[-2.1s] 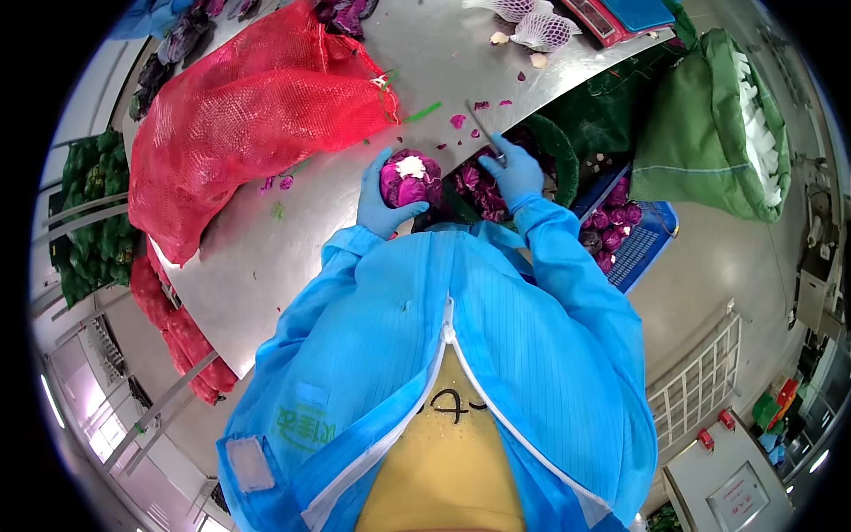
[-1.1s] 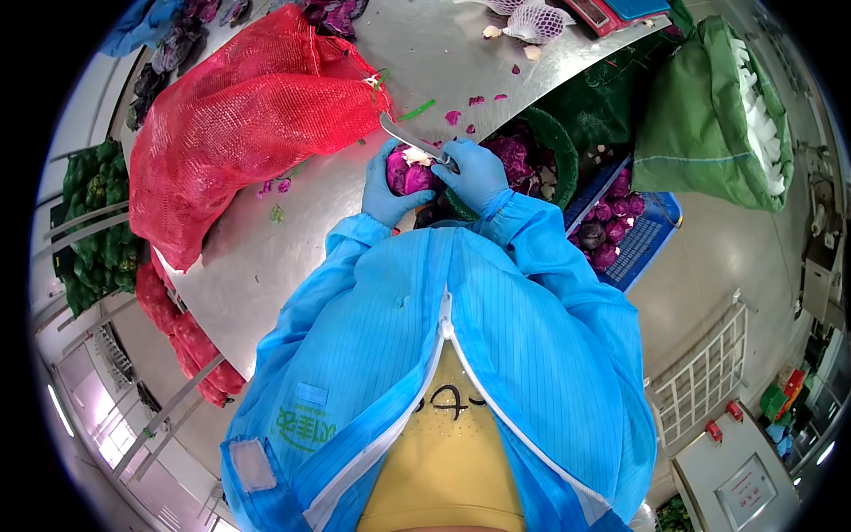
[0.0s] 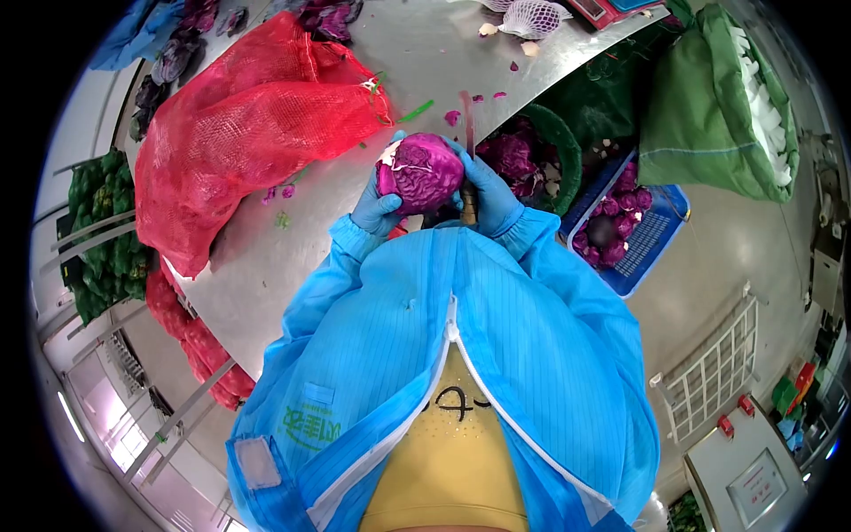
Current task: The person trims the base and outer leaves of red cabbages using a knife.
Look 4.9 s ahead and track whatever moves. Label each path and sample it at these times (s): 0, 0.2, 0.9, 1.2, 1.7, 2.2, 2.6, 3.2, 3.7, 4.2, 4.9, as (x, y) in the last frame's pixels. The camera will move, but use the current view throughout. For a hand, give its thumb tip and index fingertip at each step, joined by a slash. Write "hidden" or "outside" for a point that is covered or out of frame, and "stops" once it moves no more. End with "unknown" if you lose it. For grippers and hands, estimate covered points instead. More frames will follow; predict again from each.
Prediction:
red cabbage head: (422, 173) (431, 157) (395, 166) (412, 163) (419, 167) (422, 164) (427, 160) (432, 158) (434, 164) stops
curved knife: (469, 149) (490, 131) (509, 128) (475, 165) (421, 159) (420, 150) (423, 144) (439, 139) (455, 127) (471, 116) (433, 138)
left hand: (399, 198)/(403, 142) (411, 190)/(392, 143) (347, 168)/(420, 149) (428, 193)/(385, 132) (435, 197)/(386, 138) (439, 192)/(390, 136) (440, 189)/(395, 134) (445, 188)/(401, 129) (444, 195)/(407, 133) (439, 202)/(404, 135) (439, 201)/(411, 135)
right hand: (465, 153)/(439, 141) (465, 151)/(461, 128) (482, 162)/(483, 138) (459, 165)/(467, 138) (438, 171)/(437, 137) (439, 165)/(438, 135) (438, 158)/(441, 134) (450, 152)/(454, 134) (457, 131)/(463, 123) (454, 121)/(466, 121) (447, 152)/(447, 143)

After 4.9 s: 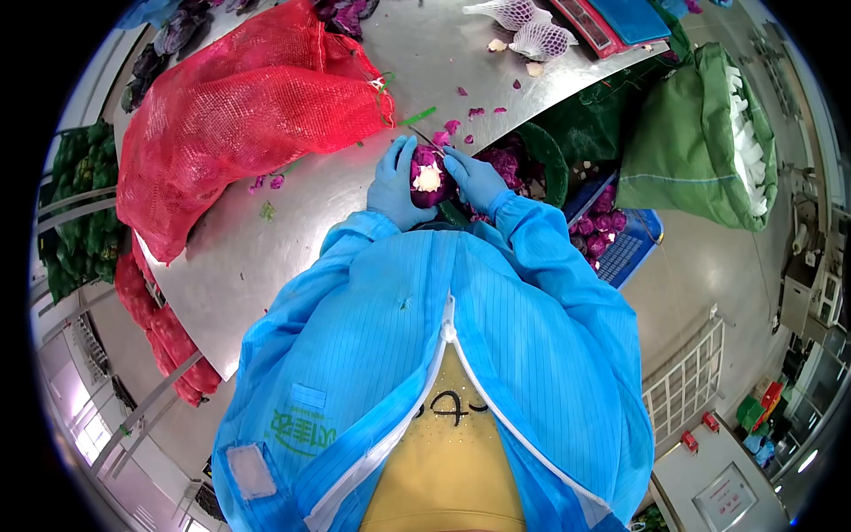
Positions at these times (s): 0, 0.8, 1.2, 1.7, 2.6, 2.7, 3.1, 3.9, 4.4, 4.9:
red cabbage head: (428, 177) (429, 182) (427, 185) (411, 171) (400, 171) (401, 171) (403, 172) (408, 175) (427, 179) (430, 178)
curved knife: (432, 145) (461, 138) (458, 146) (509, 153) (440, 139) (439, 138) (448, 142) (499, 152) (528, 163) (462, 161)
left hand: (431, 208)/(412, 139) (430, 211)/(416, 147) (429, 214)/(415, 152) (422, 204)/(387, 137) (405, 198)/(360, 156) (406, 196)/(362, 156) (418, 202)/(364, 162) (388, 163)/(404, 157) (390, 156)/(430, 163) (397, 154)/(433, 163)
right hand: (445, 161)/(444, 151) (443, 145)/(453, 147) (452, 151)/(460, 146) (489, 162)/(492, 158) (433, 166)/(435, 170) (436, 165)/(438, 169) (437, 172)/(439, 175) (475, 177)/(475, 181) (520, 180)/(533, 172) (463, 190)/(476, 159)

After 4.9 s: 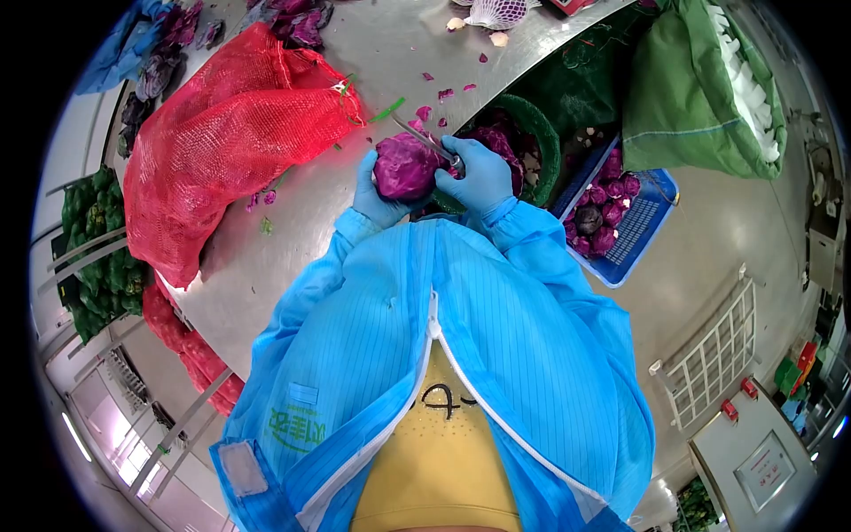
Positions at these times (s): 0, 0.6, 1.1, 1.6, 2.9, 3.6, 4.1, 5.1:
red cabbage head: (406, 168) (406, 167) (404, 162) (391, 163) (401, 174) (389, 163) (391, 184) (400, 161)
curved knife: (432, 145) (459, 127) (457, 154) (461, 155) (459, 125) (448, 158) (468, 123) (448, 123)
left hand: (368, 150)/(410, 152) (389, 162)/(396, 147) (396, 163)/(379, 146) (396, 159)/(379, 144) (375, 168)/(395, 156) (374, 182)/(385, 135) (350, 189)/(387, 155) (388, 170)/(374, 133)
right hand: (438, 174)/(448, 141) (445, 151)/(446, 142) (440, 159)/(441, 148) (448, 157)/(454, 151) (458, 134)/(462, 123) (418, 166)/(430, 140) (451, 139)/(452, 145) (424, 146)/(426, 142)

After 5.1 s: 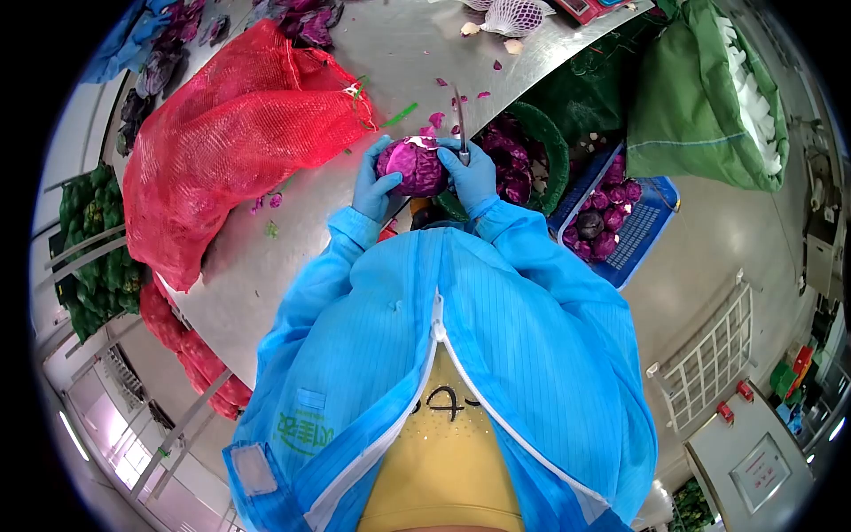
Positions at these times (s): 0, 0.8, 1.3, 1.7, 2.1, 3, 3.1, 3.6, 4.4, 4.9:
red cabbage head: (412, 168) (405, 165) (415, 191) (412, 193) (412, 186) stops
curved knife: (461, 130) (459, 151) (405, 154) (390, 173) (393, 170) (409, 151) (412, 151) (436, 152) (448, 137) (478, 136)
left hand: (401, 177)/(386, 138) (422, 186)/(385, 136) (419, 197)/(418, 156) (415, 188)/(415, 158) (420, 184)/(419, 155) (422, 184)/(412, 156) (424, 183)/(407, 155) (428, 190)/(407, 157) (425, 197)/(402, 156) (429, 205)/(404, 152)
right hand: (437, 154)/(438, 149) (433, 164)/(444, 122) (425, 176)/(425, 152) (427, 177)/(393, 160) (426, 169)/(407, 152) (421, 166)/(410, 145) (420, 166)/(412, 143) (416, 162)/(425, 149) (432, 160)/(435, 155) (450, 157)/(447, 155)

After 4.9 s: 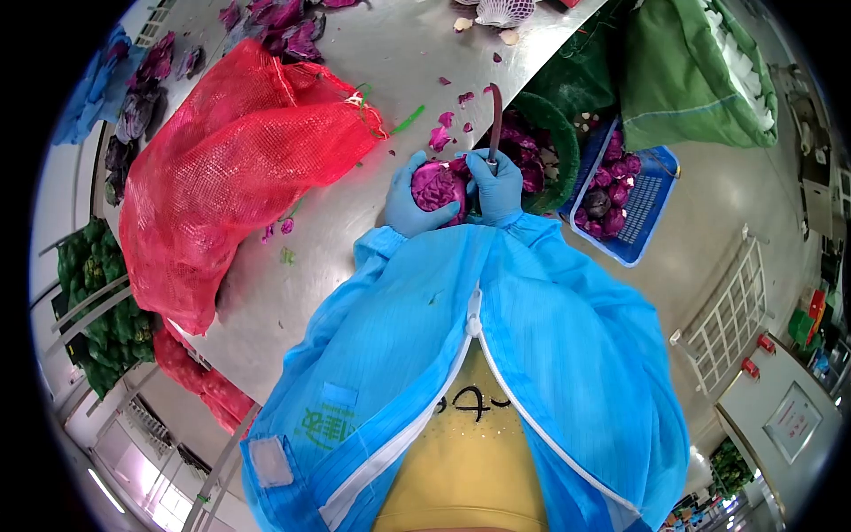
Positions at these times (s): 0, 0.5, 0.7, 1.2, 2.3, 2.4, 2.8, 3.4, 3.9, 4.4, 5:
red cabbage head: (437, 190) (437, 156) (441, 151) (432, 147) (451, 145) (447, 148) (436, 142) (440, 143) (441, 139) (439, 147) (434, 160)
curved knife: (496, 133) (493, 150) (458, 134) (540, 118) (512, 113) (498, 117) (471, 109) (441, 125) (485, 128) (474, 106) (466, 132)
left hand: (455, 209)/(419, 158) (426, 149)/(430, 133) (428, 142)/(433, 133) (399, 131)/(425, 124) (442, 143)/(424, 109) (452, 177)/(428, 116) (458, 166)/(413, 116) (461, 172)/(417, 119) (459, 164)/(419, 113) (440, 148)/(434, 124) (434, 146)/(419, 136)
right hand: (471, 157)/(467, 155) (475, 153)/(481, 133) (449, 173)/(460, 136) (506, 154)/(521, 130) (482, 142)/(481, 118) (469, 152)/(475, 124) (451, 151)/(473, 125) (458, 146)/(472, 139) (465, 134)/(474, 129) (468, 156)/(473, 123) (457, 157)/(445, 124)

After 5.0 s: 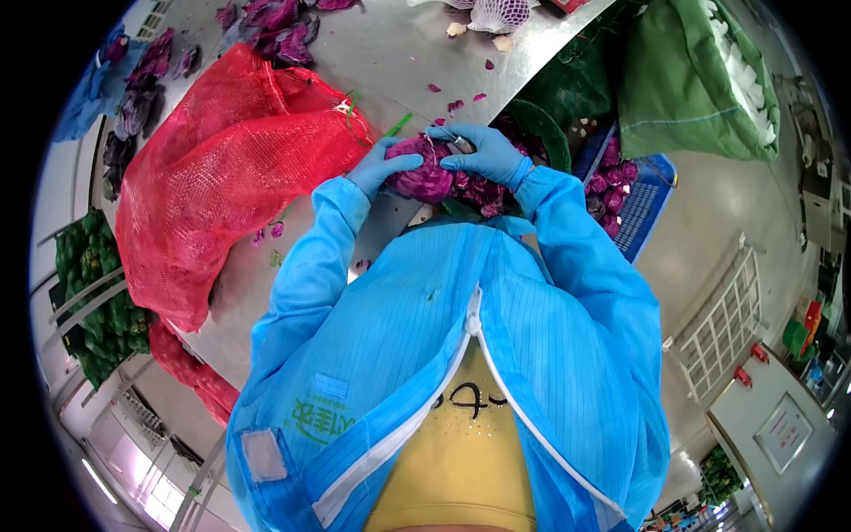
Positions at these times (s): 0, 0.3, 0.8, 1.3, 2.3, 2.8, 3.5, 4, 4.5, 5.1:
curved knife: (452, 142) (451, 146) (461, 134) (450, 141) (415, 147) (457, 127) (429, 130) (431, 150) (426, 154) (428, 127)
left hand: (420, 156)/(407, 143) (415, 168)/(368, 142) (426, 190)/(398, 134) (425, 199)/(409, 138) (428, 202)/(422, 142) (424, 202)/(419, 142) (426, 207)/(426, 143) (430, 203)/(427, 142) stops
right hand: (442, 167)/(432, 133) (439, 163)/(437, 137) (438, 143)/(445, 134) (435, 155)/(439, 143) (440, 166)/(443, 155) (446, 156)/(448, 139) (433, 171)/(443, 157) (441, 166)/(451, 156) stops

